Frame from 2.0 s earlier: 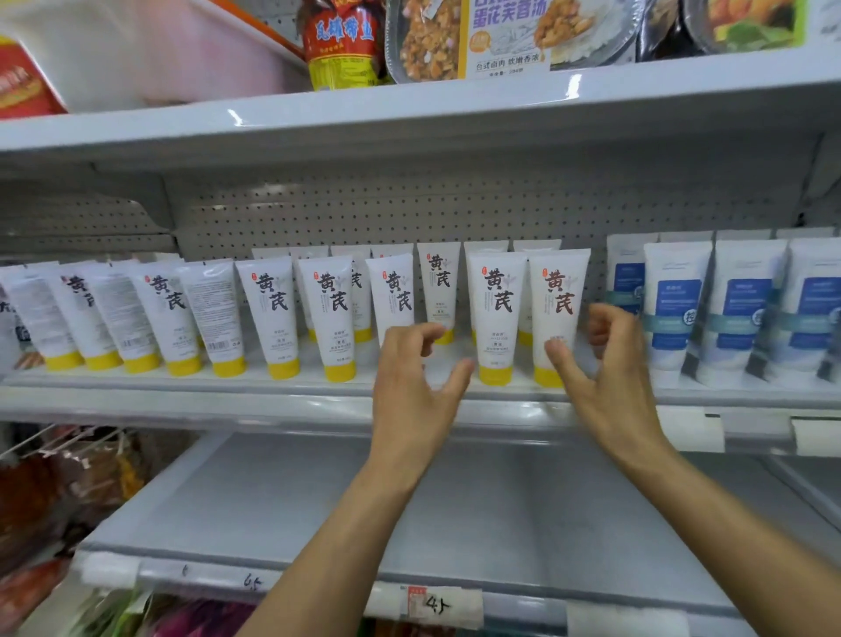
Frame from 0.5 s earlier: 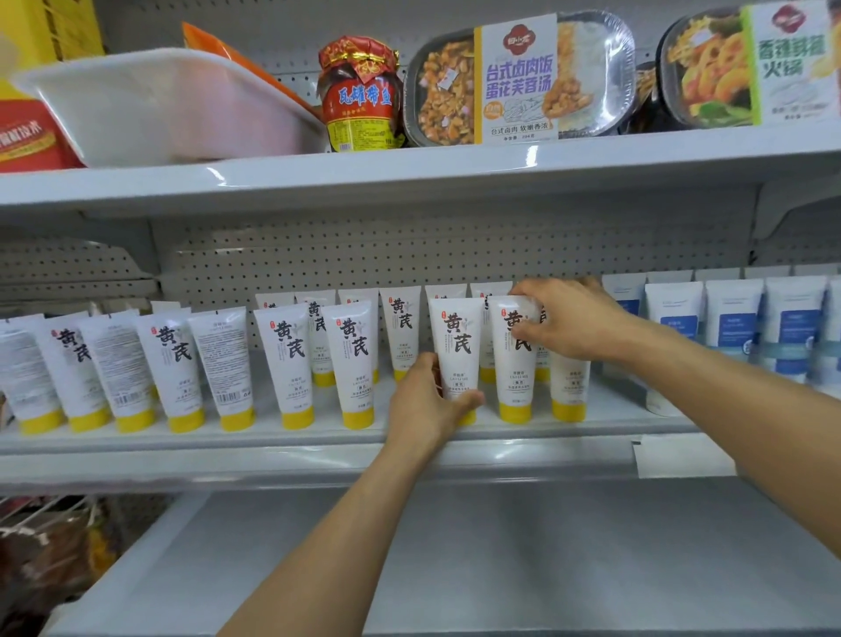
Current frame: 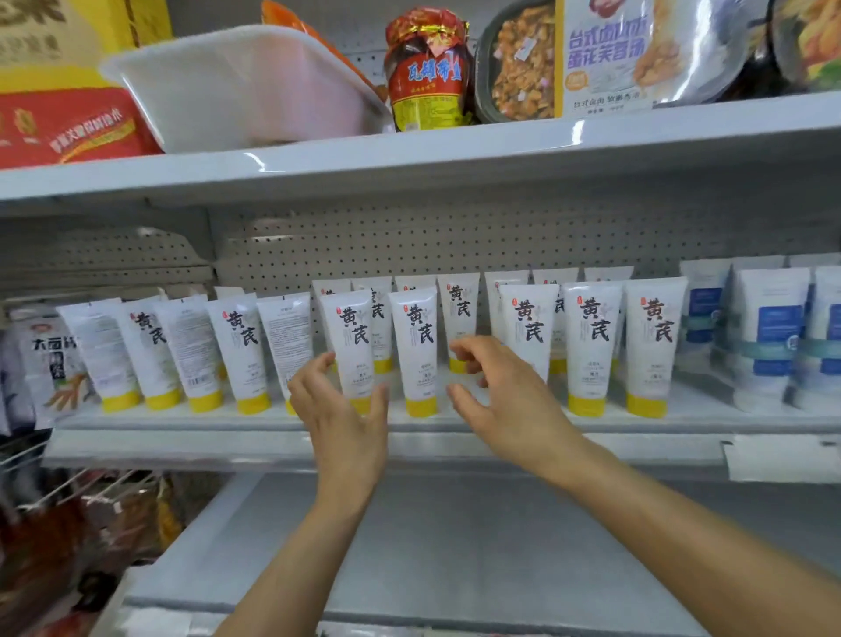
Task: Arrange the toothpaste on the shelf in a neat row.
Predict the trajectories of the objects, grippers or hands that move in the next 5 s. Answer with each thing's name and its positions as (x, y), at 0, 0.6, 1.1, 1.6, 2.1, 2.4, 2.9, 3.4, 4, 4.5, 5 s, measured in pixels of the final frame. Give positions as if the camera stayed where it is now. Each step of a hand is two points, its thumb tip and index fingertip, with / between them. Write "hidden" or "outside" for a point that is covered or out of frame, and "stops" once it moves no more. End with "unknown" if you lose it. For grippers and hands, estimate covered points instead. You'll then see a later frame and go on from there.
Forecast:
white tube with yellow cap: (417, 352) (445, 343) (455, 346) (461, 345) (466, 346) (467, 348) (467, 349) (462, 349) (462, 349) (460, 351) (454, 358)
white tube with yellow cap: (351, 347) (385, 342) (403, 345) (409, 346) (409, 347) (409, 348) (408, 349) (409, 347) (406, 346) (406, 347) (405, 357)
left hand: (381, 386)/(331, 355) (403, 381)/(376, 353) (422, 389)/(393, 354) (428, 391)/(401, 356) (428, 389)/(400, 353) (426, 391)/(396, 352) (425, 405)/(392, 365) (432, 395)/(392, 357) (427, 392)/(396, 358) (424, 392)/(397, 355) (359, 377)/(327, 339)
right hand: (447, 385)/(447, 345) (427, 386)/(461, 361) (441, 389)/(478, 369) (452, 384)/(486, 363) (459, 389)/(491, 363) (472, 391)/(494, 370) (470, 423)/(457, 390) (470, 423)/(452, 387) (442, 296)/(461, 260) (460, 323)/(458, 316) (424, 284)/(428, 258)

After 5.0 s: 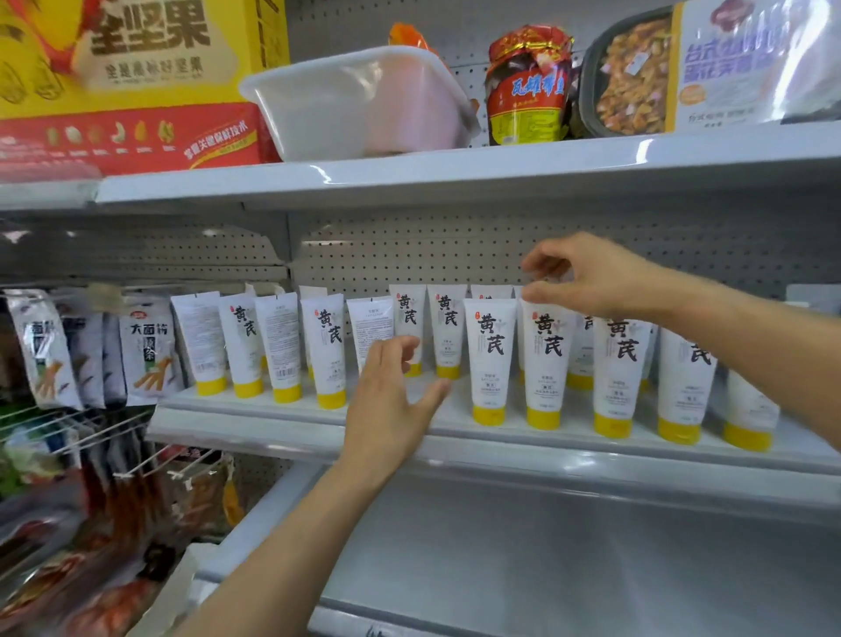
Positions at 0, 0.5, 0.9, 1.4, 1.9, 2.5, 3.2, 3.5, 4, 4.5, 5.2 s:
white tube with yellow cap: (372, 326) (351, 349) (370, 347) (415, 352) (427, 358) (428, 360) (430, 361) (438, 358) stops
white tube with yellow cap: (326, 349) (325, 343) (330, 348) (366, 350) (381, 355) stops
white tube with yellow cap: (313, 293) (313, 293) (313, 293) (313, 293) (313, 293) (313, 293) (313, 293) (313, 293) (313, 293) (304, 317) (343, 315)
left hand: (447, 380)/(417, 342) (336, 356)/(301, 316) (336, 343)/(330, 329) (371, 344)/(369, 320) (382, 350)/(384, 326) (389, 380)/(389, 347) (385, 370)/(374, 336) (316, 306)/(318, 298) (305, 282)/(322, 271) (333, 303)/(336, 305) (369, 294)/(375, 293)
right hand: (518, 293)/(519, 269) (328, 287)/(352, 301) (377, 313)/(373, 290) (419, 326)/(417, 319) (429, 329)/(424, 324) (424, 338)/(423, 330) (403, 320)/(413, 314) (386, 278)/(393, 278) (382, 279)/(385, 265) (389, 305)/(393, 302) (391, 308)/(395, 309)

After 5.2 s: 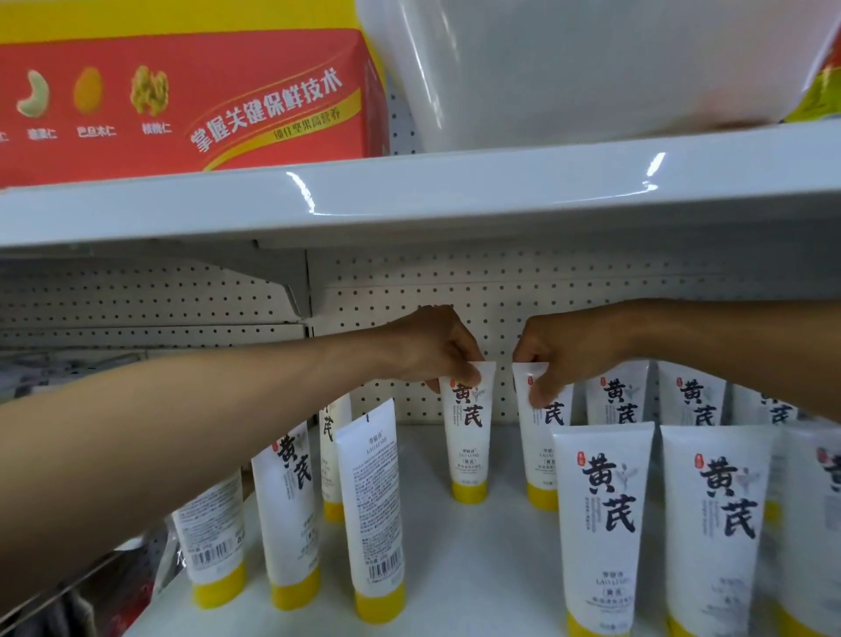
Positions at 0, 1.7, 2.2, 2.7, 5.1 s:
white tube with yellow cap: (469, 431) (481, 436) (461, 435) (457, 431) (441, 447)
white tube with yellow cap: (334, 453) (334, 453) (369, 433) (394, 419) (386, 400)
white tube with yellow cap: (275, 395) (275, 395) (275, 395) (275, 395) (326, 431)
right hand: (527, 404)/(532, 404) (520, 402)/(517, 389) (459, 405)/(462, 394) (462, 413)/(463, 400) (403, 426)/(403, 402)

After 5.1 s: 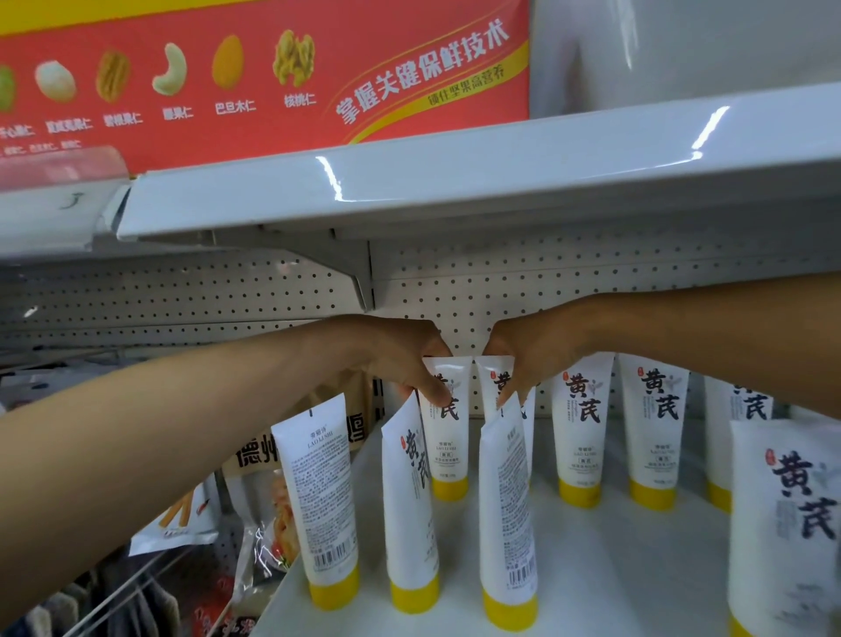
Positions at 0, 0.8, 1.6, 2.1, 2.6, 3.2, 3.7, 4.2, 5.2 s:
white tube with yellow cap: (507, 512) (507, 512) (508, 485) (529, 495) (531, 496) (582, 517) (584, 509) (640, 522) (534, 544)
white tube with yellow cap: (409, 502) (409, 502) (410, 476) (438, 499) (445, 503) (456, 507) (460, 501) (511, 501) hidden
white tube with yellow cap: (506, 394) (500, 373) stops
white tube with yellow cap: (447, 427) (455, 554) stops
left hand: (447, 405)/(448, 391) (425, 312)/(427, 297) (455, 548)/(401, 471) (492, 556)/(454, 501) (490, 579)/(451, 505) (492, 602)/(413, 513) (496, 592)/(432, 517) (550, 603)/(480, 520) (320, 573)/(238, 507)
right hand: (504, 421)/(493, 395) (492, 331)/(478, 303) (454, 563)/(510, 490) (495, 582)/(531, 514) (515, 579)/(572, 530) outside/(590, 562) outside/(553, 616) outside/(591, 580) outside

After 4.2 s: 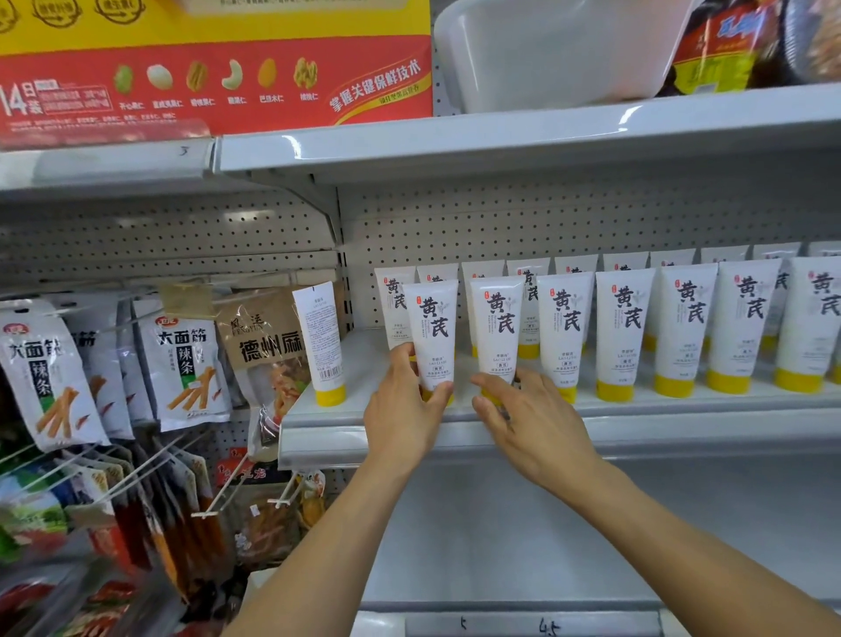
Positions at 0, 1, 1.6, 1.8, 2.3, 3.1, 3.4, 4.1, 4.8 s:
white tube with yellow cap: (497, 335) (441, 343) stops
white tube with yellow cap: (321, 343) (322, 341) (339, 344) (342, 347) (384, 341) stops
left hand: (452, 381)/(416, 347) (326, 368)/(276, 336) (369, 391)/(341, 353) (362, 392)/(343, 352) (409, 383)/(375, 346) (419, 382)/(380, 342) (407, 388)/(374, 338) (408, 392)/(375, 342) (430, 395)/(408, 358)
right hand: (477, 396)/(473, 369) (471, 404)/(465, 381) (435, 303)/(438, 293) (437, 307)/(441, 293) (437, 309)/(439, 288) (435, 317)/(438, 289) (462, 319)/(457, 305) (500, 415)/(495, 398) (604, 430)/(592, 402)

